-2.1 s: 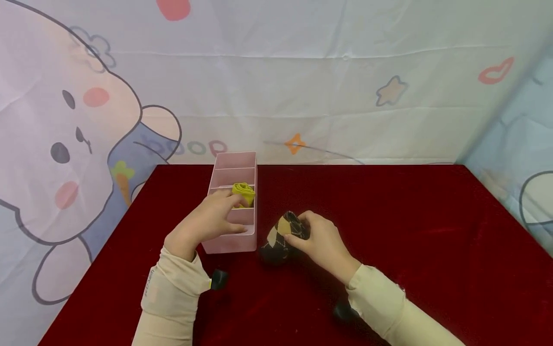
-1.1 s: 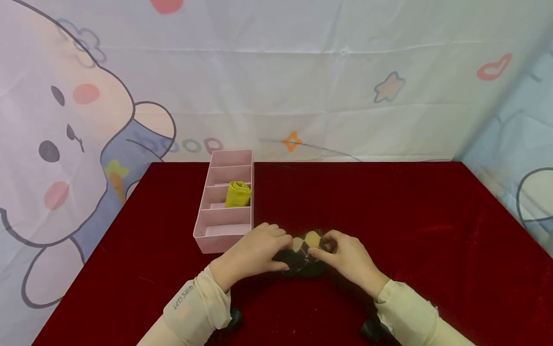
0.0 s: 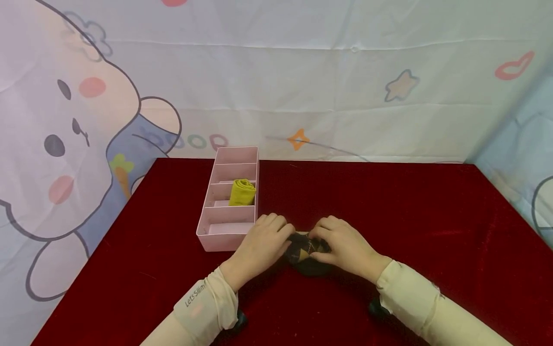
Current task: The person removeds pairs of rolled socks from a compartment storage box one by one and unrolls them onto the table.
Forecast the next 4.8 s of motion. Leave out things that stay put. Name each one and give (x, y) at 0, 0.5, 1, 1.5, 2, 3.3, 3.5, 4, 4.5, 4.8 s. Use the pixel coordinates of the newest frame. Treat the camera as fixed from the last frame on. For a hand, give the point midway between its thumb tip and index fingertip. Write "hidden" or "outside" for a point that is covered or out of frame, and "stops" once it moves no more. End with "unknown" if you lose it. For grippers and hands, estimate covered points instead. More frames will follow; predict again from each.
dark argyle sock: (306, 253) (311, 249) (307, 243) (306, 244) (303, 244) (306, 235) stops
left hand: (288, 234) (296, 242) (301, 258) (302, 258) stops
right hand: (306, 243) (302, 229) (296, 223) (296, 224) (297, 231) (297, 204) (297, 202) (296, 208) (297, 206) (294, 199)

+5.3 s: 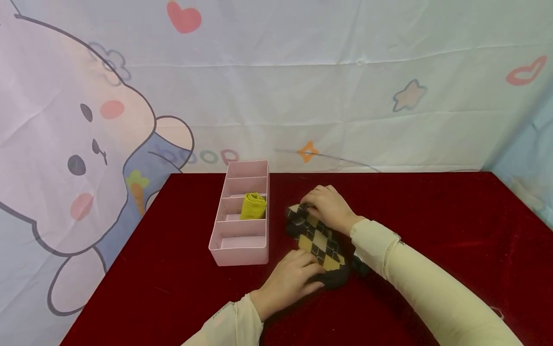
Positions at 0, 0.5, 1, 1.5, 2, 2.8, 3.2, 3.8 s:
right hand: (300, 205) (300, 201) (302, 198) (303, 202) (304, 204) (308, 195) (309, 189) (307, 186)

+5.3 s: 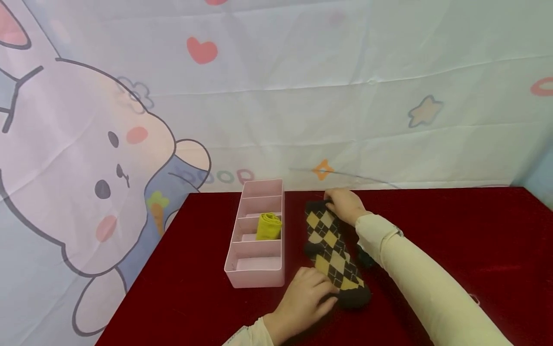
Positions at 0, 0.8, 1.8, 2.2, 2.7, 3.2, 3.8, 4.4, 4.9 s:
dark argyle sock: (333, 251) (348, 246) (379, 246) (378, 249) (375, 252) (376, 258) stops
left hand: (331, 288) (345, 278) (379, 279) (379, 287) (375, 292) (374, 293) (366, 289) (339, 275) (304, 255)
right hand: (321, 202) (333, 191) (360, 192) (362, 196) (362, 202) (365, 201) (363, 194) (346, 191) (323, 196)

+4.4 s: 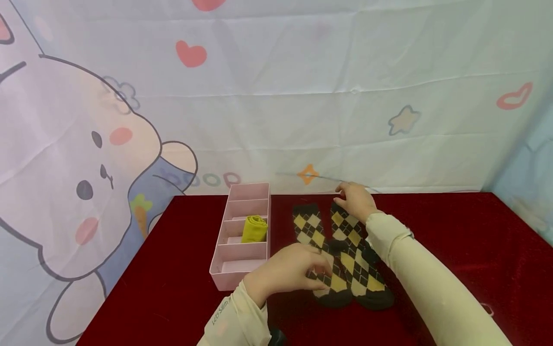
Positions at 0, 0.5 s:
left hand: (322, 274) (289, 256)
right hand: (330, 194) (308, 199)

